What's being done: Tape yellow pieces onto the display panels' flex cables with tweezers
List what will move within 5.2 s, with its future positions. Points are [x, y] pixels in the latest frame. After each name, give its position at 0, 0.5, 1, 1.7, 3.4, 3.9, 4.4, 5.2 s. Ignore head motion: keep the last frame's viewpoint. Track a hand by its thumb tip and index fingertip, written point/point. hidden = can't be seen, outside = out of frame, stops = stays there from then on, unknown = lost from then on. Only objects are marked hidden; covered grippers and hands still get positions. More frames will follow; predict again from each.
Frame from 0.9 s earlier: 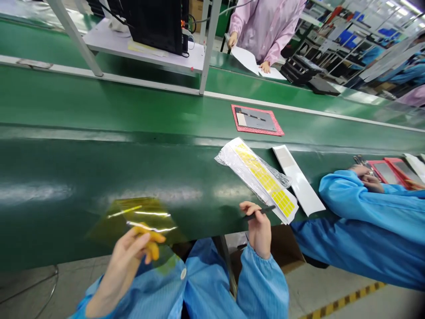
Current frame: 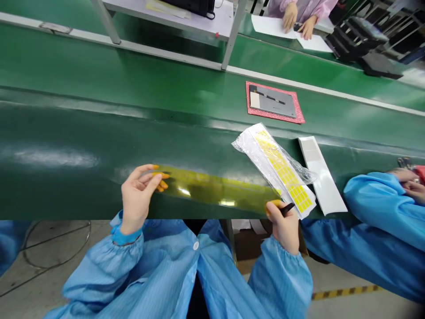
black tweezers: [287, 208] [308, 216] [280, 201] [248, 198] [247, 191] [256, 193] [257, 191] [239, 192]
translucent yellow tape strip: [216, 191] [236, 193] [228, 195] [240, 198] stops
display panel on pink bubble wrap: [274, 102] [274, 102] [274, 102] [274, 102] [274, 102] [223, 92] [210, 102] [209, 154]
small yellow tape piece: hidden hidden hidden hidden [225, 182] [236, 186] [237, 185] [212, 184]
left hand: [164, 175]/[158, 168] [193, 188]/[191, 174] [194, 206]/[198, 194] [204, 217]/[210, 204] [197, 188]/[204, 183] [195, 88]/[192, 92] [186, 109]/[183, 111] [195, 198]/[200, 201]
right hand: [265, 202]/[266, 208] [300, 202]/[286, 197] [275, 198]/[277, 194] [242, 197]/[244, 191] [249, 190]/[250, 190] [257, 192]/[255, 192] [258, 191]/[256, 191] [235, 189]/[237, 189]

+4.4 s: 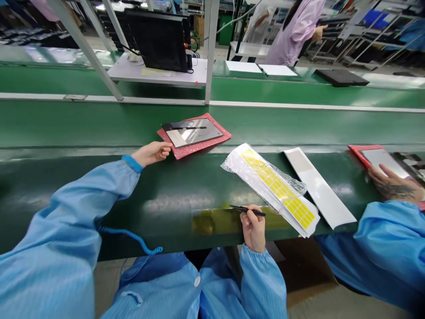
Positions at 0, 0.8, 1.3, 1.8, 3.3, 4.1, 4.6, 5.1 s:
black tweezers: [248, 210] [228, 213] [212, 208] [211, 208] [248, 204] [249, 204] [249, 203] [233, 218]
display panel on pink bubble wrap: [194, 134] [196, 179] [198, 176] [198, 176] [198, 176] [195, 180] [149, 178] [72, 176]
small yellow tape piece: [226, 206] [201, 208] [189, 205] [189, 205] [190, 206] [184, 205] hidden hidden
left hand: [174, 143]/[171, 145] [186, 226]/[191, 228] [179, 223]/[185, 216] [181, 224]/[188, 215] [175, 224]/[187, 212] [176, 181]/[175, 180] unknown
right hand: [247, 210]/[248, 209] [224, 210]/[226, 210] [207, 207]/[208, 207] [207, 207]/[208, 207] [244, 200]/[245, 200] [245, 200]/[246, 200] [245, 200]/[246, 200] [229, 215]/[228, 215]

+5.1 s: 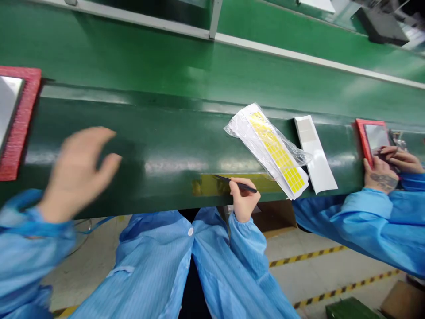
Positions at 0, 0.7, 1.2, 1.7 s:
black tweezers: [236, 183] [226, 187] [235, 184] [153, 217]
small yellow tape piece: hidden hidden [216, 181] [96, 254]
left hand: [122, 157]/[117, 135] [200, 196]/[208, 186] [199, 196]/[207, 186] [243, 206]/[253, 193]
right hand: [232, 181]/[231, 180] [220, 182]/[217, 183] [228, 181]/[232, 183] [153, 203]/[148, 209]

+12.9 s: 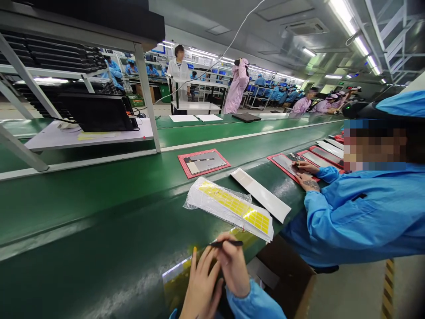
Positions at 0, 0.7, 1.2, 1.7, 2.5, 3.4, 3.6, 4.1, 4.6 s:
black tweezers: hidden [244, 235] [245, 235] [237, 234] [176, 269] stops
display panel on pink bubble wrap: [203, 162] [203, 162] [177, 169] [108, 239] [139, 246] [149, 239] stops
small yellow tape piece: hidden [223, 219] [224, 220] [214, 224] [145, 285] [147, 283] stops
left hand: [215, 273]/[218, 259] [171, 175]/[168, 178] [160, 170]/[157, 172] [141, 258]/[127, 281] [136, 309]/[141, 318] [139, 310]/[143, 293] [140, 309]/[145, 291] [145, 308]/[147, 284] [152, 308]/[153, 278]

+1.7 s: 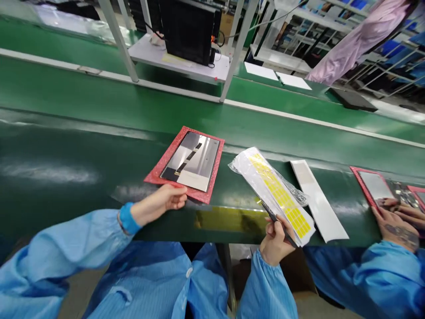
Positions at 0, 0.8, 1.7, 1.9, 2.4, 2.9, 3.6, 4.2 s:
black tweezers: [279, 224] [212, 211] [212, 211] [212, 211] [211, 210] [211, 210] [211, 211] [253, 210]
display panel on pink bubble wrap: [190, 162] [195, 178] [198, 177] stops
small yellow tape piece: [259, 201] [188, 206] stops
left hand: [194, 188]/[180, 196] [179, 215]/[180, 222] [180, 217]/[185, 209] [180, 217]/[186, 209] [182, 218]/[188, 205] [186, 221]/[192, 204] [184, 222]/[194, 204] [174, 203]/[179, 203]
right hand: [276, 220]/[277, 217] [207, 207]/[215, 212] [206, 207]/[213, 211] [206, 207]/[213, 211] [206, 207]/[213, 211] [206, 206]/[212, 211] [207, 206]/[213, 211] [252, 205]/[257, 212]

